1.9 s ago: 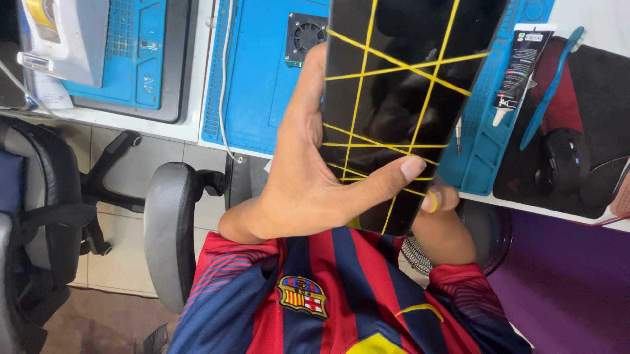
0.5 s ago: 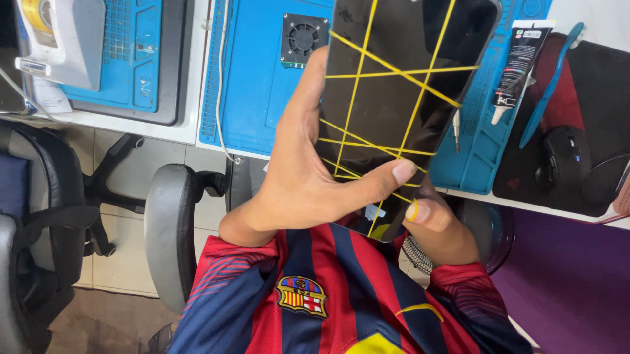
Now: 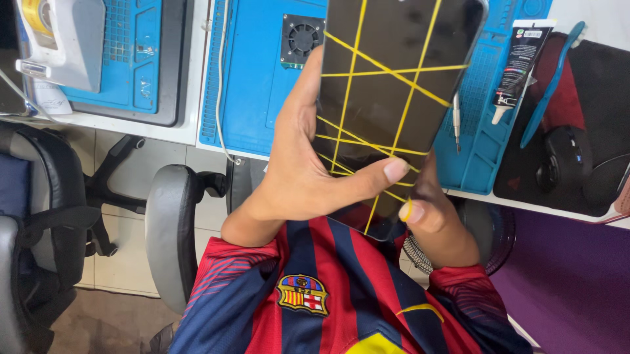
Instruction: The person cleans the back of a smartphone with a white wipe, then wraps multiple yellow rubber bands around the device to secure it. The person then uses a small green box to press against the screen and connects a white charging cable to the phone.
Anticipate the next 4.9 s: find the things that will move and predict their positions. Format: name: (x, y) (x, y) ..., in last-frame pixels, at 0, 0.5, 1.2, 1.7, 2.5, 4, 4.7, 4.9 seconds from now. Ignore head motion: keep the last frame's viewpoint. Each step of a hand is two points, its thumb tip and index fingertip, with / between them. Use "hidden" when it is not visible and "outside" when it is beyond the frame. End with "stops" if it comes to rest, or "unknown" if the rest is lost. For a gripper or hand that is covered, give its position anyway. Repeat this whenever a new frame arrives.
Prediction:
black smartphone wrapped in yellow rubber bands: (389, 103) (358, 93) (362, 87) (330, 76) (302, 120) (317, 136) (313, 124) (305, 123)
yellow rubber band: (409, 211) (395, 206) (398, 204) (421, 190) (431, 202) (458, 193) (438, 178) (431, 176)
left hand: (396, 168)/(363, 53) (370, 125)/(362, 41) (368, 120)/(362, 43) (356, 101)/(322, 35) (343, 142)/(278, 97) (352, 164)/(272, 116) (355, 154)/(272, 104) (366, 157)/(270, 107)
right hand: (408, 205)/(386, 104) (389, 220)/(360, 136) (387, 209)/(360, 134) (400, 196)/(412, 144) (421, 184)/(433, 151) (451, 168)/(460, 146) (413, 165)/(440, 146) (409, 166)/(440, 146)

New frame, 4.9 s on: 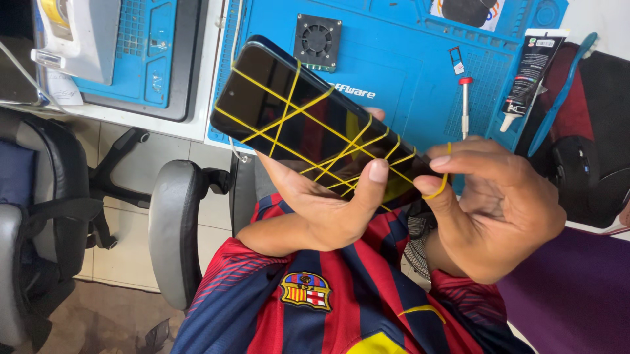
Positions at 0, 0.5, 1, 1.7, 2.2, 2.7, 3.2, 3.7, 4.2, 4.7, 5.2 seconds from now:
black smartphone wrapped in yellow rubber bands: (317, 126) (305, 126) (300, 135) (350, 91) (342, 86) (336, 87) (348, 84) (368, 87) (362, 87) (354, 76) (370, 82)
yellow rubber band: (443, 184) (426, 181) (420, 188) (437, 180) (433, 176) (429, 167) (432, 170) (427, 175) (422, 171) (401, 177) (385, 176)
left hand: (377, 163)/(282, 109) (377, 167)/(268, 117) (375, 172)/(272, 125) (389, 148)/(327, 46) (389, 146)/(303, 37) (386, 146)/(276, 58) (385, 149)/(309, 40) (393, 151)/(331, 23) (394, 143)/(340, 41) (370, 111)/(347, 22) (350, 89)/(396, 4)
right hand: (420, 173)/(453, 154) (408, 163)/(434, 151) (403, 166)/(421, 158) (435, 168)/(436, 154) (429, 165)/(432, 149) (421, 153)/(427, 144) (420, 161)/(417, 154) (417, 177)/(418, 155) (413, 168)/(418, 148) (386, 179)/(399, 138) (366, 165)/(391, 150)

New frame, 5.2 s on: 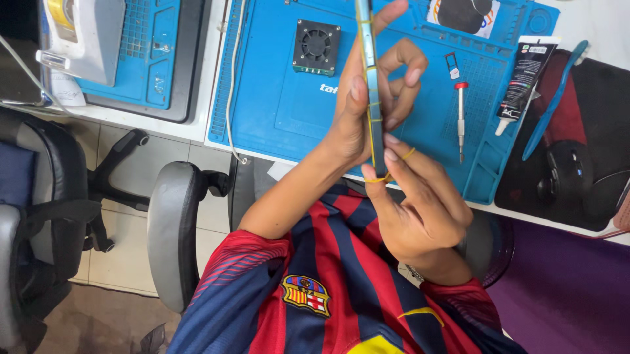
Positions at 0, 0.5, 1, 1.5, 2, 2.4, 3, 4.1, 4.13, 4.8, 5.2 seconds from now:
black smartphone wrapped in yellow rubber bands: (371, 84) (378, 78) (400, 97) (394, 98) (392, 102) (414, 110) (379, 103) (421, 89) (424, 86) (418, 98) (383, 97)
yellow rubber band: (386, 175) (469, 126) (489, 107) (478, 103) (458, 99) (434, 86) (426, 85) hidden hidden hidden (415, 90)
left hand: (352, 89)/(396, 10) (349, 85)/outside (388, 122)/(428, 59) (402, 152)/(446, 43) (410, 117)/(410, 76) (411, 123)/(414, 89) (398, 93)/(405, 48) (415, 105)/(431, 61) (416, 102)/(431, 56) (374, 109)/(416, 75) (394, 98)/(420, 56)
right hand: (367, 164)/(391, 149) (455, 112)/(469, 93) (477, 93)/(480, 71) (469, 90)/(469, 70) (449, 90)/(450, 72) (411, 124)/(482, 35) (434, 133)/(511, 43) (455, 69)/(465, 45) (463, 65)/(466, 45) (438, 73)/(414, 77) (475, 68)/(453, 58)

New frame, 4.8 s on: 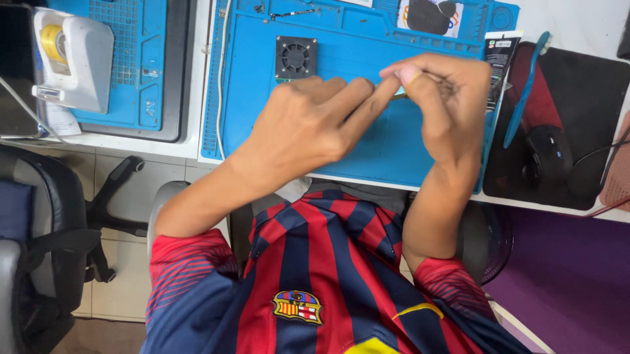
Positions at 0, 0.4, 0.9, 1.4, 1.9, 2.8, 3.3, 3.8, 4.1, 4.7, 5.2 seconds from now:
black smartphone wrapped in yellow rubber bands: (394, 94) (359, 96) (345, 102) (344, 113) (354, 125) (356, 121) (400, 105) (400, 106) (395, 110) (362, 101) (252, 66)
yellow rubber band: hidden (388, 86) (394, 85) (384, 117) (390, 128) (395, 125) (459, 116) (452, 118) (445, 122) (416, 98) hidden
left hand: (353, 108)/(388, 73) (370, 97)/(389, 54) (371, 86)/(390, 37) (367, 166)/(387, 69) (367, 171)/(390, 70) (365, 168)/(395, 60) (340, 138)/(360, 51) (358, 153)/(382, 47) (353, 150)/(379, 62) (324, 138)/(351, 44) (169, 5)/outside
right hand: (410, 69)/(389, 75) (445, 62)/(426, 55) (392, 132)/(440, 88) (384, 158)/(404, 76) (388, 163)/(407, 88) (383, 156)/(408, 81) (424, 156)/(480, 70) (425, 166)/(473, 75) (418, 164)/(461, 77) (412, 143)/(423, 42) (381, 48)/outside

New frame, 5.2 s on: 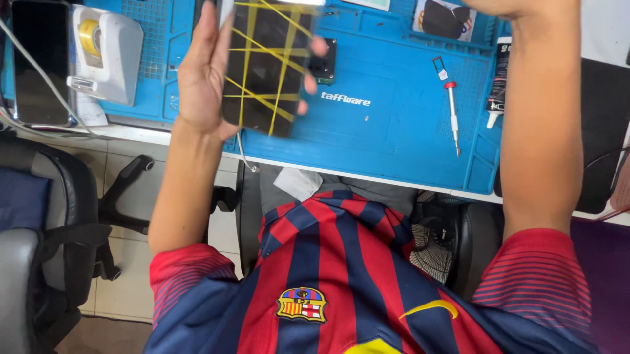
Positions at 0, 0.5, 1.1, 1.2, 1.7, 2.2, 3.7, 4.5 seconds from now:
black smartphone wrapped in yellow rubber bands: (271, 61) (248, 41) (312, 27) (323, 34) (341, 42) (341, 47) (342, 60) (346, 66)
small green box with black fan: (323, 61) (312, 57) outside outside outside (391, 3) (378, 14) (382, 11)
left hand: (200, 1)/(291, 1) (185, 9)/outside (268, 3)/(335, 1) (286, 10)/(348, 12) (309, 21)/(364, 30) (312, 26)/(363, 47) (318, 37)/(366, 59) (320, 40)/(372, 69)
right hand: (391, 50)/(389, 5) (323, 91)/(312, 30) (404, 38)/outside (409, 40)/outside (404, 48)/outside (392, 69)/outside (380, 82)/outside (380, 80)/outside

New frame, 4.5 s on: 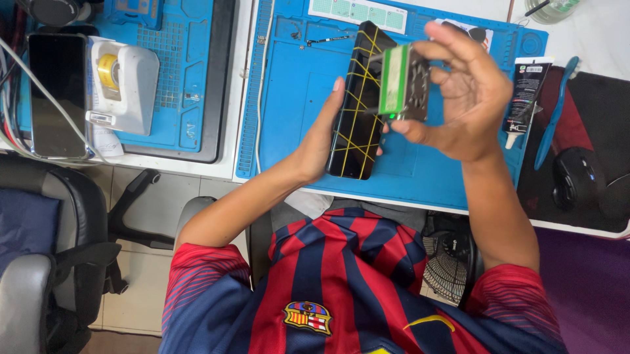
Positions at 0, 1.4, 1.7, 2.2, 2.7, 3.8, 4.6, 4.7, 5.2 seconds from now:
black smartphone wrapped in yellow rubber bands: (360, 101) (379, 128) (353, 94) (365, 110) (371, 125) (372, 113) (380, 112) stops
small green box with black fan: (404, 84) (440, 54) (379, 129) (427, 75) (438, 54) (436, 68) (441, 66) (423, 91) (445, 67)
left hand: (336, 79)/(385, 102) (362, 102)/(400, 122) (329, 77)/(372, 82) (341, 84)/(393, 98) (350, 91)/(405, 108) (352, 97)/(396, 119) (367, 105)/(399, 104) (365, 104)/(395, 98) (370, 105)/(399, 111)
right hand: (395, 125)/(432, 28) (412, 101)/(479, 8) (370, 159)/(411, 70) (407, 117)/(471, 24) (412, 93)/(485, 5) (411, 113)/(483, 18) (418, 111)/(496, 11) (406, 130)/(470, 33) (420, 115)/(496, 21)

